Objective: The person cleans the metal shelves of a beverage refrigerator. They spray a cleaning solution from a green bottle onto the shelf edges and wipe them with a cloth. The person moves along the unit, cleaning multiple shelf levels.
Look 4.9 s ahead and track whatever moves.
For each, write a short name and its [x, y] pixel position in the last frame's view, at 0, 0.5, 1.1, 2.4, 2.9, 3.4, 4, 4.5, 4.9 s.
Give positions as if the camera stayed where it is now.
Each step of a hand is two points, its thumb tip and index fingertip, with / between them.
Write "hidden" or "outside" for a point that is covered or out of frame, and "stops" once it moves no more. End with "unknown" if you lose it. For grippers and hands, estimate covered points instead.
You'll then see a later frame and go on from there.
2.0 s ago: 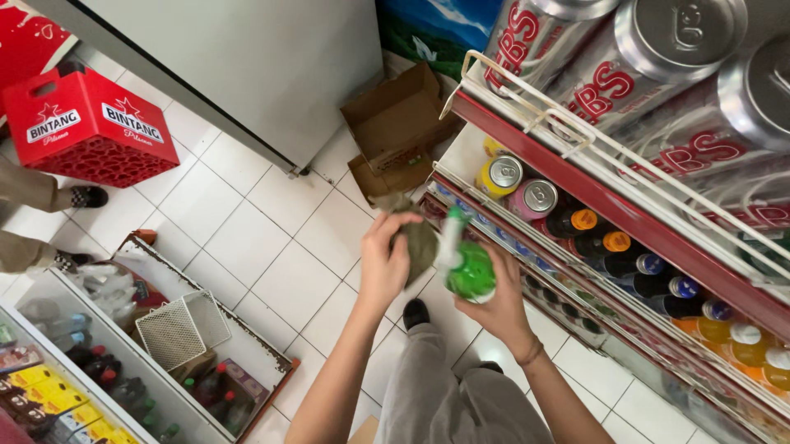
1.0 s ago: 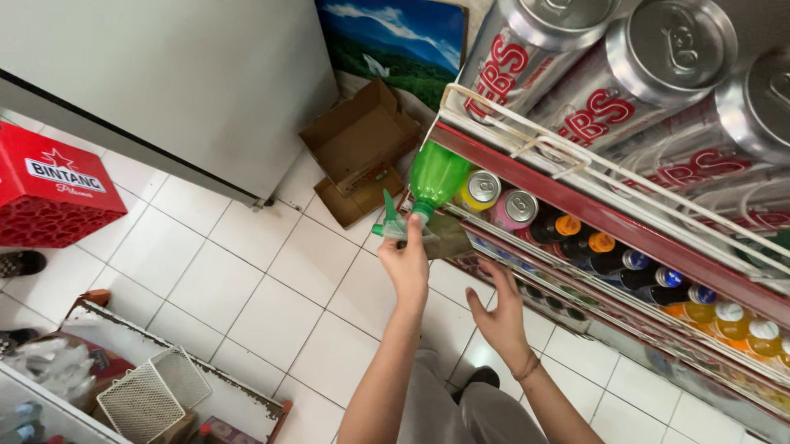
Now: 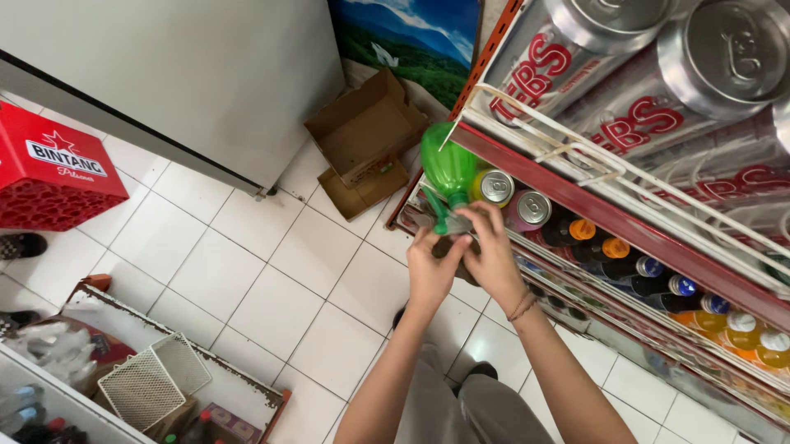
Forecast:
green spray bottle: [449, 173] [447, 166] [444, 189] stops
olive-brown cleaning cloth: [458, 257] [412, 260] [443, 285] [721, 375] [774, 406] outside [740, 402] [771, 404] outside
left hand: [465, 240]/[456, 232] [415, 262]/[376, 230] [436, 294]/[436, 277] [697, 384]/[742, 391] [760, 414]/outside outside [717, 415]/[759, 414] [754, 419]/outside outside
right hand: [465, 244]/[458, 211] [460, 233]/[461, 206] [472, 253]/[485, 222] outside outside outside outside outside outside

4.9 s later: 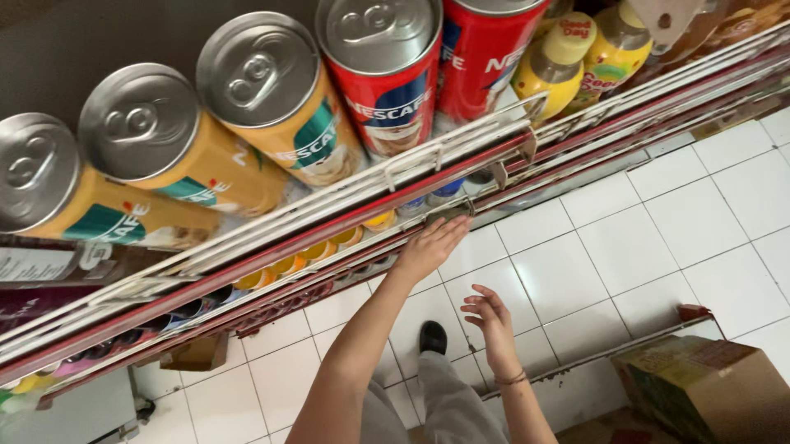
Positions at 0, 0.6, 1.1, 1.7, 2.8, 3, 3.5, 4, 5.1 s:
olive-brown cleaning cloth: [447, 216] [325, 275] [226, 344] [205, 332] [109, 400] [75, 410] [203, 346] [323, 293] [448, 282]
left hand: [453, 240]/[474, 217] [327, 296]/[338, 269] [238, 345]/[212, 329] [203, 334]/[179, 332] [110, 399]/[70, 396] [73, 399]/[44, 402] [218, 339]/[174, 337] [333, 295]/[303, 278] [424, 295]/[432, 270]
right hand: [478, 297]/[471, 283] [397, 299]/[388, 284] [344, 338]/[335, 328] [288, 355]/[282, 345] [210, 403]/[211, 392] [228, 396]/[228, 385] [293, 364]/[288, 352] [391, 315]/[386, 304] [481, 295]/[455, 285]

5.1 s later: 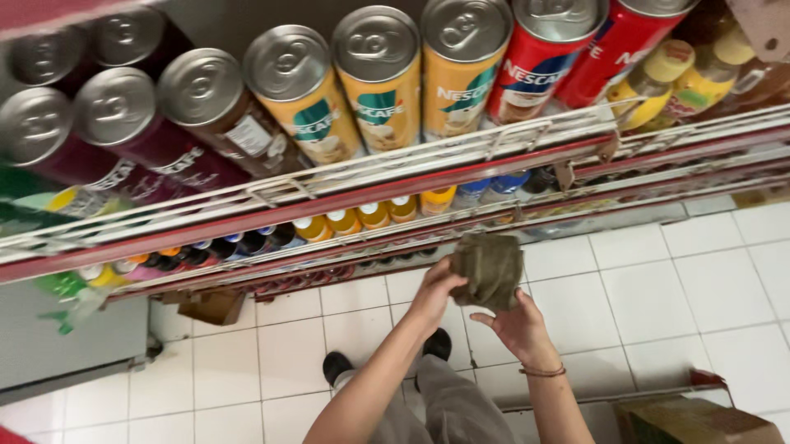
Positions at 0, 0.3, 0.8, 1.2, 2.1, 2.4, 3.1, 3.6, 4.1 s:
olive-brown cleaning cloth: [486, 269] [417, 270] [365, 224] [352, 217] [341, 254] [349, 270] [418, 240] [464, 227] [320, 262]
left hand: [463, 275]/[473, 256] [424, 299]/[386, 251] [340, 229]/[324, 213] [305, 203]/[301, 207] [313, 243]/[335, 234] [344, 289]/[343, 255] [423, 248]/[446, 230] [471, 241]/[491, 218] [336, 277]/[355, 258]
right hand: [515, 287]/[491, 274] [440, 276]/[425, 279] [390, 219]/[381, 225] [366, 215]/[365, 216] [360, 282]/[353, 264] [407, 328]/[405, 312] [459, 323]/[457, 309] [484, 299]/[481, 288] [401, 294]/[397, 281]

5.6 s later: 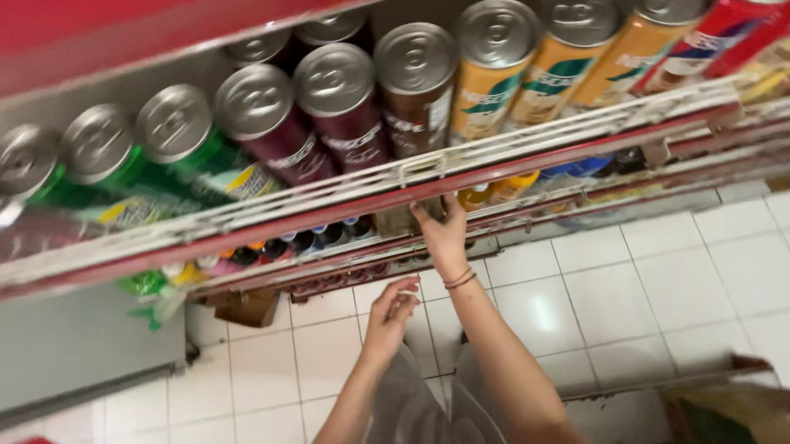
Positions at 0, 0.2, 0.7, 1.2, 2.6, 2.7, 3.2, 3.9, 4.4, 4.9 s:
green and white checked towel: hidden hidden hidden outside outside outside [430, 362] [555, 348] [588, 313] [555, 325]
left hand: [414, 303]/[418, 285] [416, 311]/[424, 297] [483, 399]/[499, 397] outside [415, 385]/[421, 370] [408, 380]/[435, 354] [406, 339]/[428, 296] [517, 332]/[527, 242] [481, 306]/[476, 247] [502, 291]/[483, 264]
right hand: [414, 204]/[424, 187] [419, 216]/[440, 203] outside outside outside outside [454, 427]/[471, 353] [659, 349]/[565, 297] [647, 314]/[660, 292] [591, 279]/[584, 283]

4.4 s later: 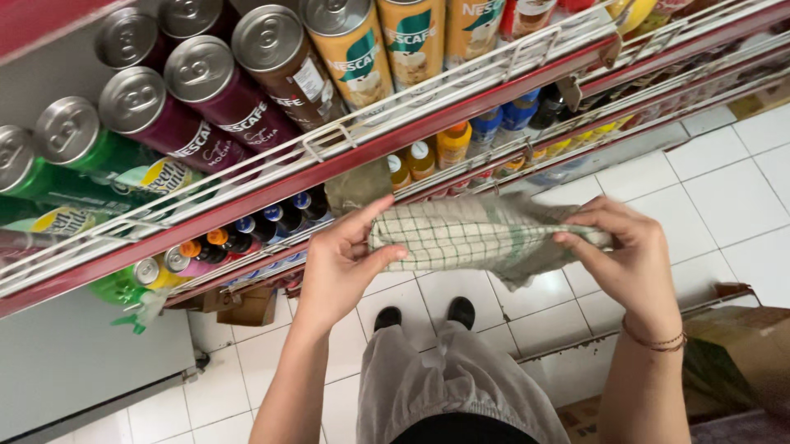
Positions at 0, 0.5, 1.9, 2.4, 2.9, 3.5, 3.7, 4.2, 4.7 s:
green and white checked towel: [481, 237] [457, 253] [275, 219] outside outside hidden hidden outside outside
left hand: [405, 252]/[393, 199] [421, 236]/[406, 216] [328, 203]/[272, 149] outside outside unknown
right hand: [557, 236]/[565, 214] [504, 212]/[503, 219] [515, 102]/[458, 92] outside outside outside outside outside outside

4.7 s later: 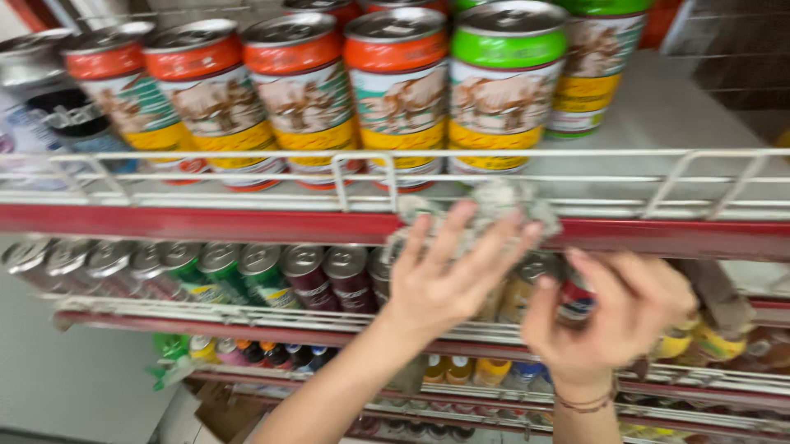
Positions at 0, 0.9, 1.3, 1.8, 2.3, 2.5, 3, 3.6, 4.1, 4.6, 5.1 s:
green and white checked towel: [481, 220] [308, 214] [106, 212] outside outside outside outside outside outside [116, 238] [298, 241]
clear plastic shelf-edge cover: [358, 228] [358, 228] [358, 228] [209, 212] [221, 215] [231, 234] [225, 253] [222, 255] [236, 254] [288, 254] [334, 251]
left hand: [493, 249]/[527, 219] [324, 257]/[325, 227] [116, 242]/[113, 204] outside outside outside outside outside [28, 271]/[17, 223] [138, 251]/[139, 223] [338, 259]/[348, 228]
right hand: [548, 273]/[575, 253] [257, 280]/[262, 245] [149, 260]/[156, 237] [121, 227]/[119, 191] [154, 232]/[140, 229] [171, 233]/[160, 252] [159, 236]/[161, 260] [161, 239]/[156, 255] [150, 256]/[142, 271] [319, 290]/[329, 285] [418, 331]/[435, 318]

